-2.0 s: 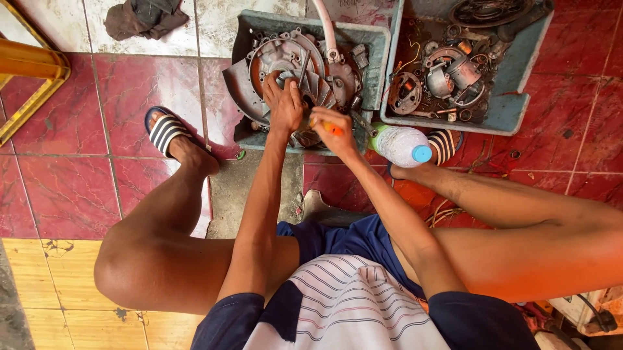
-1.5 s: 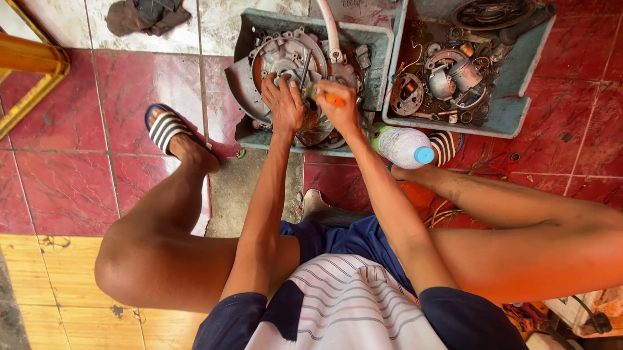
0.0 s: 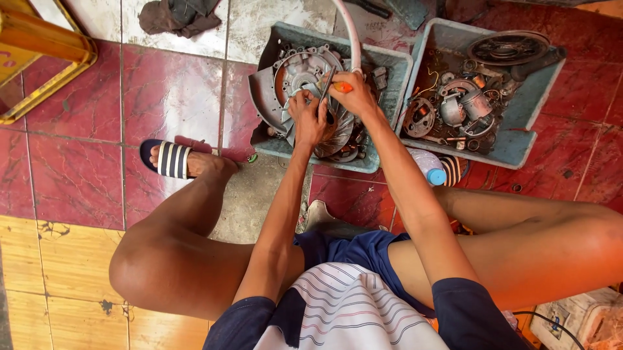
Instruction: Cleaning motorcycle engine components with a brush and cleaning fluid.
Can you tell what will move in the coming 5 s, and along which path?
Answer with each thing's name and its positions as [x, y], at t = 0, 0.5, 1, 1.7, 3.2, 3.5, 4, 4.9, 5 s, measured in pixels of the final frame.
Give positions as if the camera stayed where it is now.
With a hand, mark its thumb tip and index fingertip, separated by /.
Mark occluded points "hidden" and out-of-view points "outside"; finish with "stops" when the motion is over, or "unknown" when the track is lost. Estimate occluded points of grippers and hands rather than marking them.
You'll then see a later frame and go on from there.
orange-handled paintbrush: [340, 87] [351, 84] [353, 87] [342, 94] [358, 105] [354, 106] [357, 101] stops
right hand: [327, 89]/[327, 83] [343, 81]/[335, 77] [345, 91]/[336, 90] [338, 91]/[329, 88] [353, 100]/[344, 93] [347, 98]/[340, 94] [351, 98]/[348, 111] [346, 99]/[344, 114] [345, 97]/[343, 117]

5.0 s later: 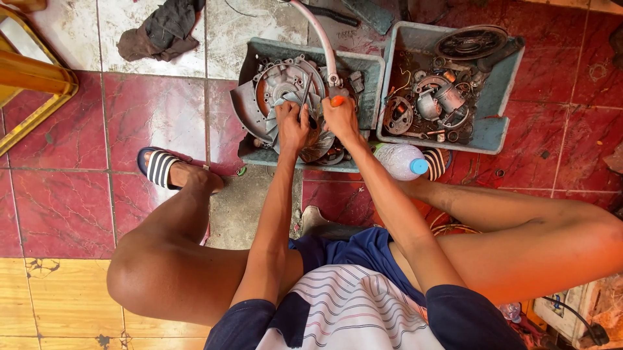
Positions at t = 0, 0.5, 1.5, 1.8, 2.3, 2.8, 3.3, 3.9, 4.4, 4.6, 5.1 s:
orange-handled paintbrush: [335, 101] [337, 100] [341, 120] [340, 124] [343, 128] [342, 150] [340, 148] [361, 136] [344, 117] [342, 109] [325, 128]
finned metal pulley disc: [304, 126] [304, 127] [302, 124] [302, 125] [303, 124] [312, 121] [311, 122] [306, 112] [305, 117] stops
left hand: [307, 105]/[301, 120] [308, 106]/[302, 121] [306, 104]/[299, 120] [307, 104]/[301, 119] [307, 104]/[303, 109] [314, 126]/[303, 115] [288, 142]/[288, 126] [315, 110]/[293, 126] [306, 118]/[296, 141] [306, 120]/[297, 145] [285, 111]/[293, 134]
right hand: [325, 101]/[325, 120] [324, 101]/[326, 116] [335, 115]/[327, 130] [335, 114]/[327, 128] [334, 123]/[327, 138] [339, 143]/[335, 137] [341, 144]/[336, 139] [370, 135]/[362, 126] [341, 110]/[337, 108] [337, 104]/[330, 112] [319, 126]/[319, 140]

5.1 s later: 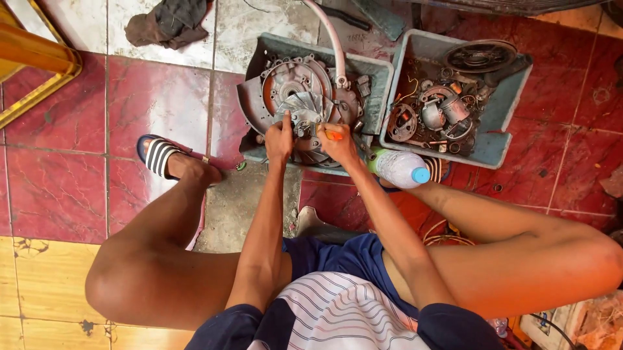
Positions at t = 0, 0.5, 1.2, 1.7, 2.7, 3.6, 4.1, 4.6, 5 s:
orange-handled paintbrush: [325, 132] [309, 101] [328, 115] [332, 150] [339, 148] [308, 161] [293, 167] [308, 161] [311, 162]
left hand: [285, 111]/[292, 135] [270, 119]/[282, 132] [279, 114]/[288, 128] [306, 124]/[298, 130] [308, 127]/[289, 136] [243, 120]/[265, 125] [241, 122]/[269, 124] stops
right hand: [319, 129]/[318, 144] [303, 103]/[308, 114] [323, 109]/[318, 104] [328, 145]/[324, 133] [332, 143]/[323, 136] [296, 151]/[294, 140] [287, 158]/[289, 143] [304, 154]/[303, 144] [305, 154]/[303, 143]

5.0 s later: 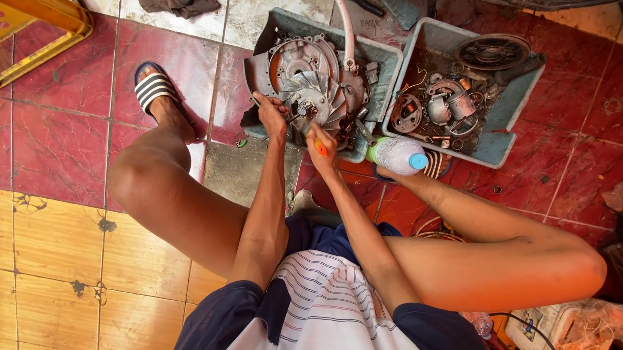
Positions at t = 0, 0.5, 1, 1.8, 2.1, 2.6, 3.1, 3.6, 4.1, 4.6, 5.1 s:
orange-handled paintbrush: [315, 141] [314, 144] [311, 153] [326, 149] [341, 141] [354, 130] [326, 140] [329, 133] [328, 141] [337, 137] [335, 139]
finned metal pulley disc: [311, 102] [311, 102] [313, 101] [314, 101] [311, 101] [304, 88] [311, 88] stops
left hand: [254, 93]/[281, 102] [256, 92]/[282, 103] [261, 91]/[285, 104] [319, 108]/[315, 106] [315, 103]/[315, 111] [307, 82]/[315, 89] stops
right hand: [310, 132]/[310, 120] [307, 136]/[305, 127] [305, 149]/[304, 134] [319, 147]/[317, 137] [336, 135]/[333, 127] [355, 124]/[355, 114] [318, 134]/[319, 121] [321, 125]/[321, 114] [318, 138]/[317, 124] [328, 138]/[326, 130] [330, 135]/[327, 129]

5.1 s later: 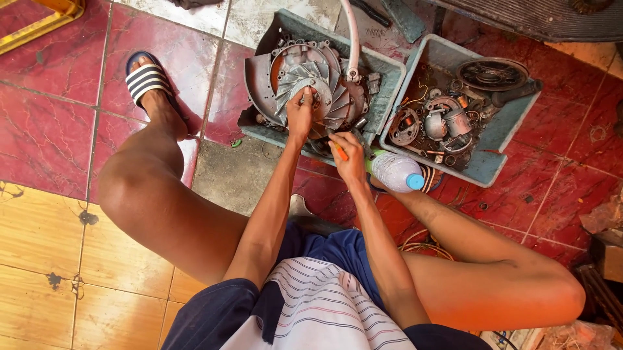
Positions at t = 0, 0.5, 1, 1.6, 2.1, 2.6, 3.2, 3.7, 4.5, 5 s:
orange-handled paintbrush: [335, 147] [327, 152] [317, 159] [320, 153] [326, 158] [339, 144] [341, 145] [336, 148] [341, 126] [345, 144]
right hand: [329, 142]/[327, 135] [318, 144]/[316, 137] [311, 149]/[308, 145] [312, 146]/[311, 141] [318, 150]/[317, 146] [333, 137]/[332, 132] [335, 144]/[332, 138] [330, 144]/[324, 138] [333, 126]/[334, 123] [335, 133]/[333, 129]

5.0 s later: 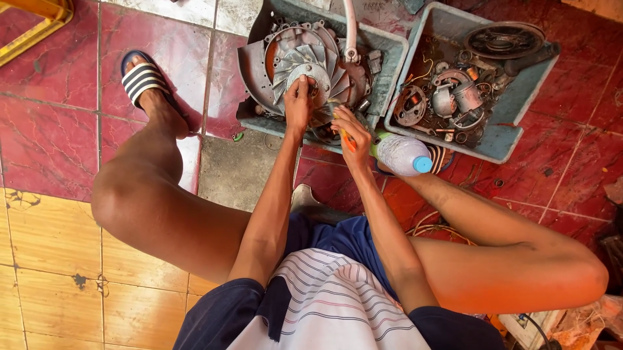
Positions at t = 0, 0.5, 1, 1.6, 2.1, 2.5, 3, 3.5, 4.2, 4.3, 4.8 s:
orange-handled paintbrush: [344, 133] [338, 124] [344, 120] [353, 121] [350, 111] [345, 98] [345, 94] [339, 129] [347, 95] [355, 92] [370, 86]
right hand: [334, 122]/[331, 119] [332, 122]/[327, 121] [335, 114]/[331, 116] [342, 114]/[337, 111] [336, 107]/[336, 105] [333, 102]/[333, 100] [335, 99]/[335, 96] [331, 122]/[330, 119] [336, 93]/[339, 91] [341, 86]/[346, 84] [362, 77]/[363, 75]

